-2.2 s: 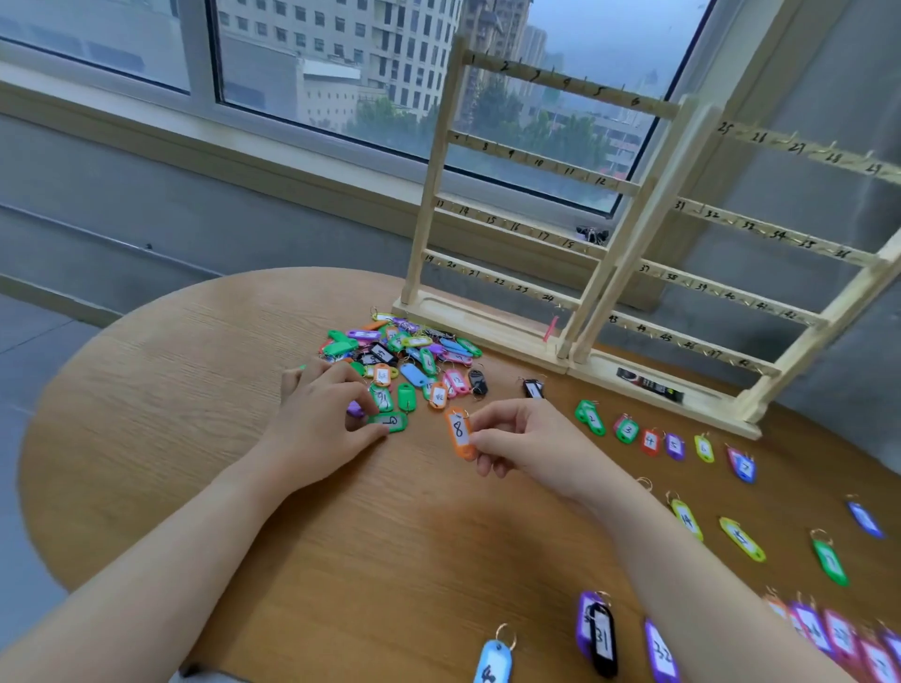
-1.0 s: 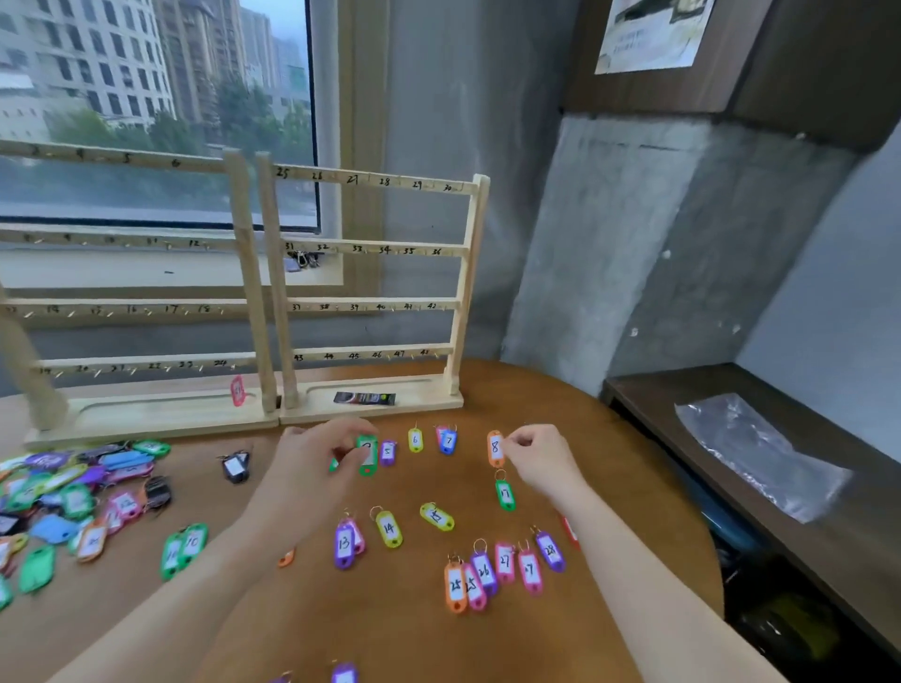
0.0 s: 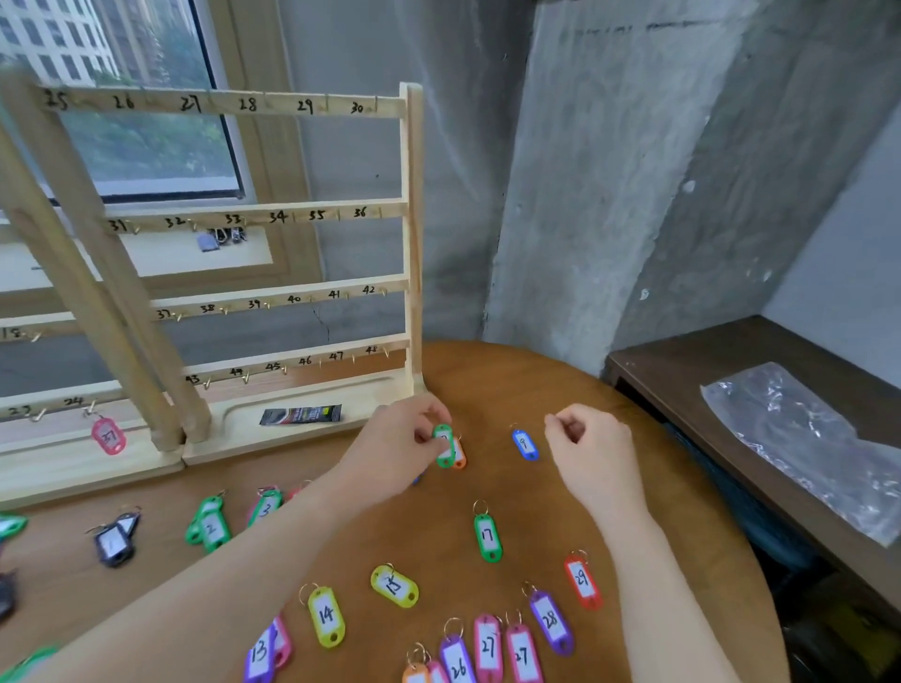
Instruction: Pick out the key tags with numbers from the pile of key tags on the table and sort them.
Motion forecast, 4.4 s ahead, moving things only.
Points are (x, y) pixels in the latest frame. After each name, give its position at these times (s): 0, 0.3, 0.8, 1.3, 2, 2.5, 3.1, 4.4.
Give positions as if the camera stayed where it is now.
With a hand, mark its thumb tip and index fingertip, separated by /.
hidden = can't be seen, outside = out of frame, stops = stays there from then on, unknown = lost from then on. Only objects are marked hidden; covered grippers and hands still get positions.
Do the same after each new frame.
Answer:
green key tag 9: (443, 445) (484, 435) (503, 442) (517, 441) (511, 449) stops
left hand: (441, 439)/(447, 431) (480, 427)/(486, 424) (505, 433)/(509, 431) (522, 426)/(532, 416) (145, 519)/(174, 508) outside outside outside
right hand: (551, 417)/(553, 441) (572, 427)/(574, 450) (582, 426)/(583, 445) (580, 425)/(583, 442) (370, 474)/(379, 503) outside outside outside

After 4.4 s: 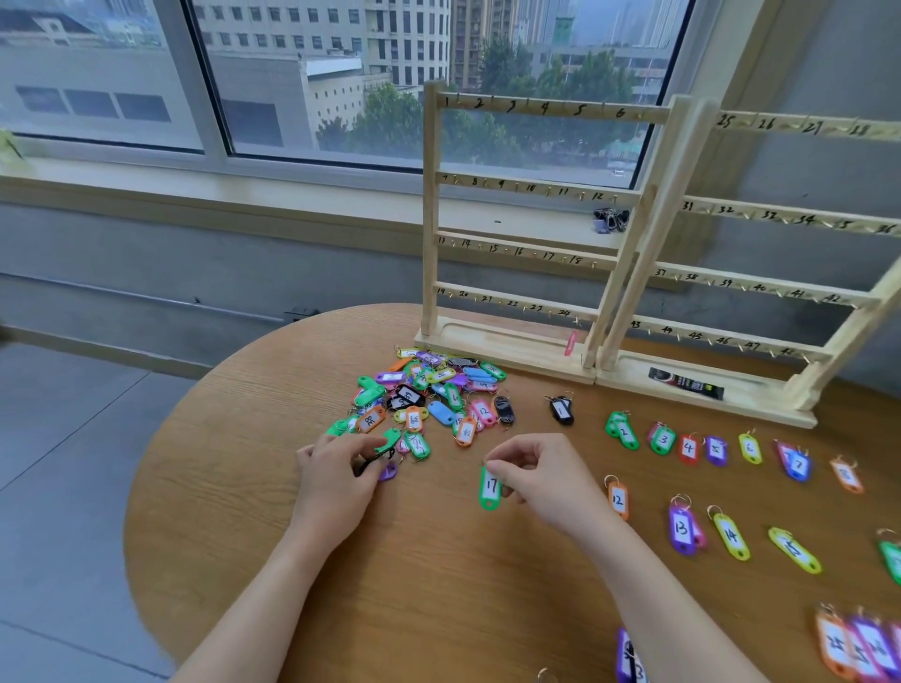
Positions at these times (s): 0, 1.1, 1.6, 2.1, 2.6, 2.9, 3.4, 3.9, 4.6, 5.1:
green key tag 17: (490, 487) (839, 640) outside outside outside outside outside stops
black key tag 33: (366, 460) (654, 633) outside outside stops
purple key tag 8: (389, 469) (389, 469) (389, 469) (389, 469) (389, 469) (389, 469) (389, 469) (389, 469) (377, 474) (365, 462)
left hand: (384, 456)/(386, 436) (656, 619)/(678, 618) (775, 673)/(777, 677) outside (805, 611)/(806, 610) (810, 587)/(808, 584) (757, 562)/(759, 562) (557, 490)/(558, 497) (382, 481)/(374, 469) (352, 457)/(360, 473)
right hand: (489, 462)/(485, 464) (843, 607)/(840, 616) outside outside outside outside outside (694, 430)/(689, 438) (406, 446)/(423, 454) (418, 448)/(427, 453)

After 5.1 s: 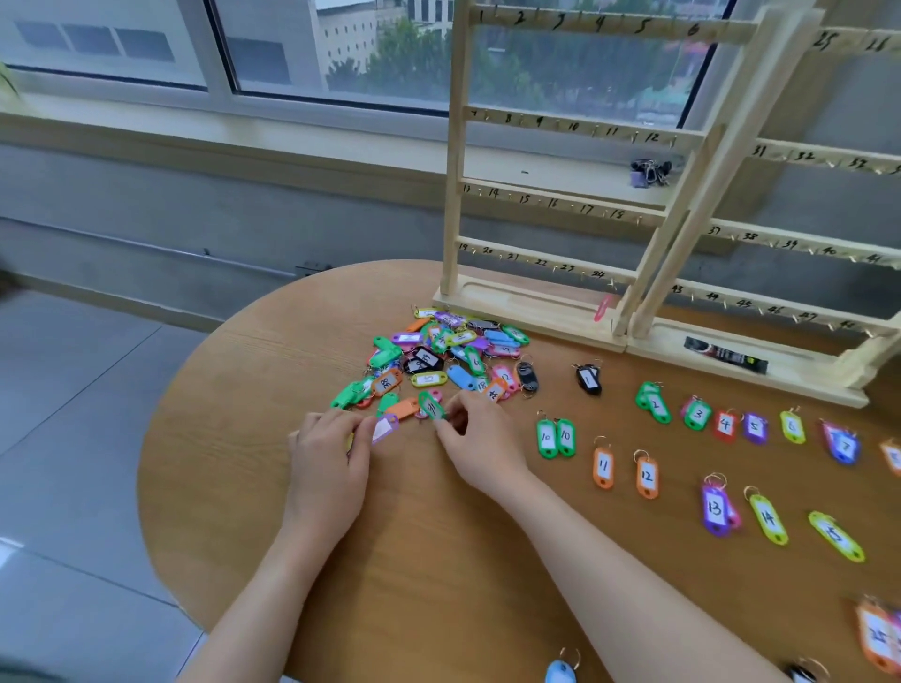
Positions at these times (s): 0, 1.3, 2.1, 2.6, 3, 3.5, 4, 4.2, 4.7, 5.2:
purple key tag 8: (381, 428) (480, 421) outside outside (893, 460) stops
green key tag 16: (431, 407) (549, 470) outside outside outside outside outside (888, 540) (884, 536) (880, 533)
left hand: (368, 422)/(376, 438) (473, 416)/(482, 419) outside outside outside outside/(895, 428) (788, 473)/(781, 466) (729, 456)/(723, 454) (499, 435)/(497, 426) (307, 427)/(314, 428)
right hand: (437, 414)/(446, 420) (564, 461)/(563, 465) outside outside outside outside outside outside/(891, 523) (740, 437)/(718, 438) (469, 417)/(453, 418)

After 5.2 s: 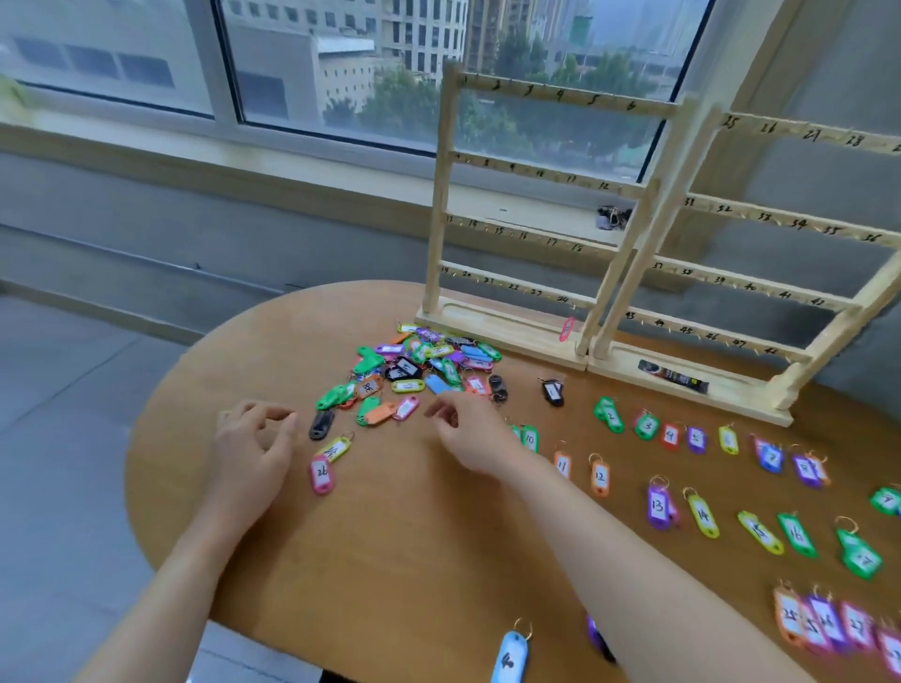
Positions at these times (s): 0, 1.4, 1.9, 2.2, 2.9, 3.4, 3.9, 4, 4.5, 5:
pink key tag 26: (321, 475) (337, 469) (338, 440) (495, 441) (821, 594) (840, 608) (843, 628) (841, 631) (826, 624) (826, 624)
pink key tag 16: (405, 408) (416, 398) (551, 459) (718, 506) (823, 528) (806, 531) (813, 544) stops
left hand: (293, 421)/(299, 422) (333, 457)/(324, 458) (331, 422)/(326, 416) (491, 429)/(498, 422) (818, 574)/(828, 575) (844, 586)/(854, 591) (854, 596)/(851, 598) (858, 600)/(847, 603) (800, 537)/(795, 539) (526, 453)/(534, 456)
right hand: (442, 418)/(428, 419) (414, 394)/(412, 392) (552, 460)/(559, 461) (727, 505)/(730, 506) (845, 511)/(839, 528) (829, 518)/(827, 541) (842, 520)/(835, 536) (844, 523)/(841, 544) (849, 511)/(858, 547) (658, 445)/(667, 476)

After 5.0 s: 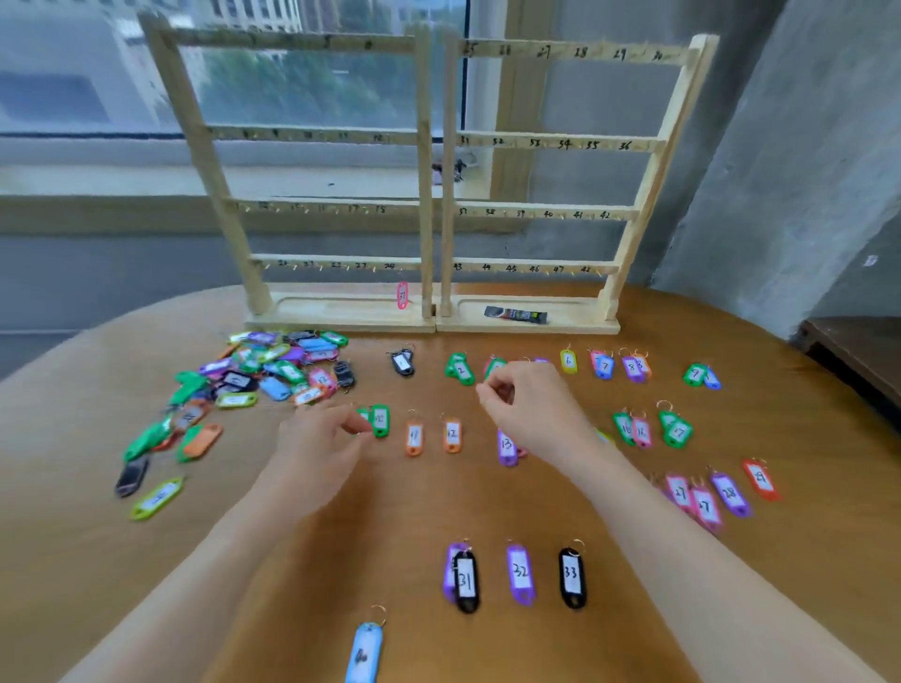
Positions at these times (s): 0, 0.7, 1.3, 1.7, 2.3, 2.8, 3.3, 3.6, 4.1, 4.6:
yellow key tag 14: (158, 497) (158, 497) (142, 502) (146, 502) (145, 494) (360, 472) (467, 443) (521, 436) (549, 436) (543, 436)
orange key tag 34: (310, 396) (307, 395) (267, 412) (280, 428) (400, 477) (483, 482) (569, 493) (607, 492) (594, 496) (602, 492)
left hand: (367, 434)/(371, 435) (163, 490)/(148, 458) (137, 511)/(147, 457) (146, 503)/(122, 498) (164, 490)/(179, 472) (352, 456)/(356, 452) (462, 424)/(464, 430) (517, 415)/(518, 417) (549, 417)/(553, 418) (530, 410)/(535, 411)
right hand: (484, 387)/(496, 414) (301, 392)/(304, 375) (257, 408)/(265, 419) (291, 420)/(279, 434) (395, 475)/(402, 495) (489, 475)/(482, 499) (575, 487)/(565, 502) (616, 492)/(608, 512) (608, 491)/(602, 523) (618, 489)/(613, 530)

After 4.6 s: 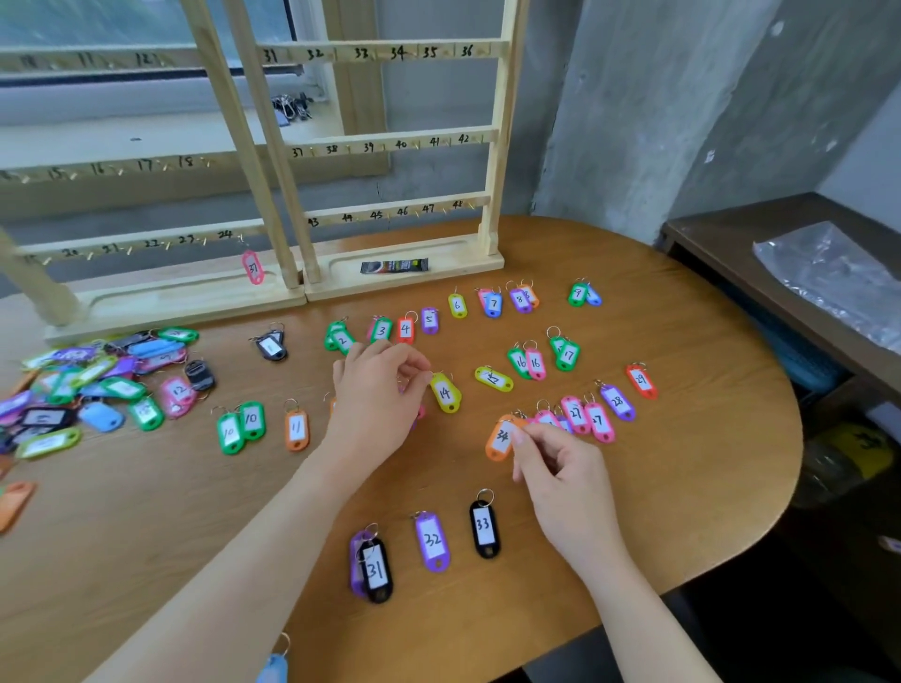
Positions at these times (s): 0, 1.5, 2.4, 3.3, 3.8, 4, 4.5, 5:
orange key tag 34: (503, 438) (517, 512) stops
black key tag 32: hidden hidden outside outside outside (27, 552) (270, 511) (432, 451)
orange key tag 39: (13, 504) (13, 504) outside (37, 490) (111, 537) (145, 542) (378, 467) (549, 464)
left hand: (422, 368)/(428, 368) (25, 546)/(20, 542) outside outside outside (34, 575)/(18, 563) (262, 510)/(262, 537) (418, 435)/(425, 434)
right hand: (517, 430)/(517, 473) (354, 424)/(373, 446) (6, 508)/(39, 494) (41, 504)/(38, 501) (105, 554)/(112, 557) (149, 559)/(141, 558) (387, 479)/(376, 487) (557, 469)/(549, 467)

